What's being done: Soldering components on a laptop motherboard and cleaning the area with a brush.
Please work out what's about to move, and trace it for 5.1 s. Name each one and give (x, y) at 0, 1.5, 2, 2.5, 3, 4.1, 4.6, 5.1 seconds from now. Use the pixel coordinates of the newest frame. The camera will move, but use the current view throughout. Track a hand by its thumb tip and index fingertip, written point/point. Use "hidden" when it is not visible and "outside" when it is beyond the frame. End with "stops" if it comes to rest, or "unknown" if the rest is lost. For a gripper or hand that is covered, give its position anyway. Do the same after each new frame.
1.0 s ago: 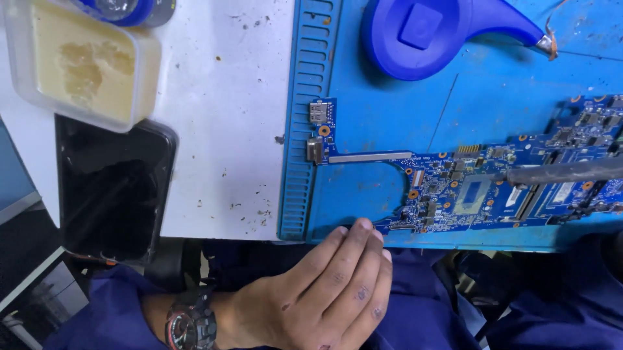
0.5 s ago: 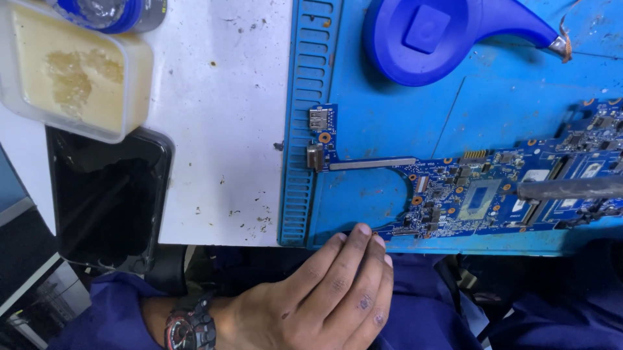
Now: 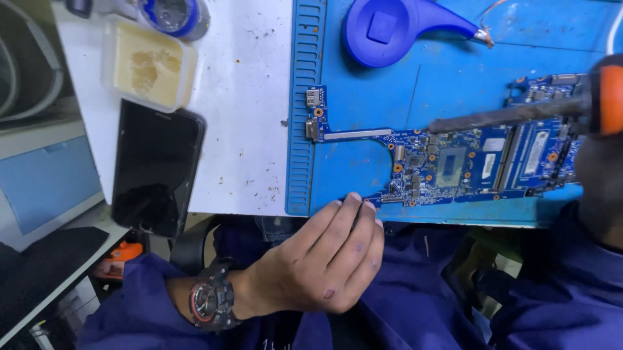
orange and black soldering iron: (584, 105) hidden hidden outside stops
pink toothbrush: hidden outside outside outside outside (482, 311) (445, 245) (446, 238)
left hand: (378, 238)/(379, 222) outside outside outside/(382, 348) outside (359, 281)/(366, 270) (355, 258)/(362, 252) (352, 268)/(361, 254)

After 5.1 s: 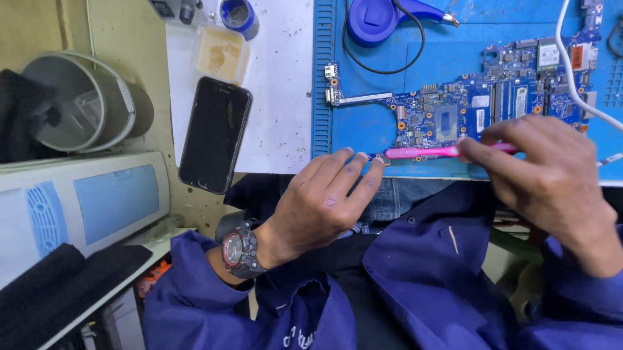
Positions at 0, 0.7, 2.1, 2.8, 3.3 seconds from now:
pink toothbrush: (452, 151) (465, 153) outside outside outside
left hand: (371, 172)/(379, 162) (374, 173)/(383, 161) (395, 194)/(398, 168) (393, 200)/(398, 175) (395, 203)/(401, 177)
right hand: (483, 147)/(459, 145) (499, 156)/(478, 146) outside outside outside

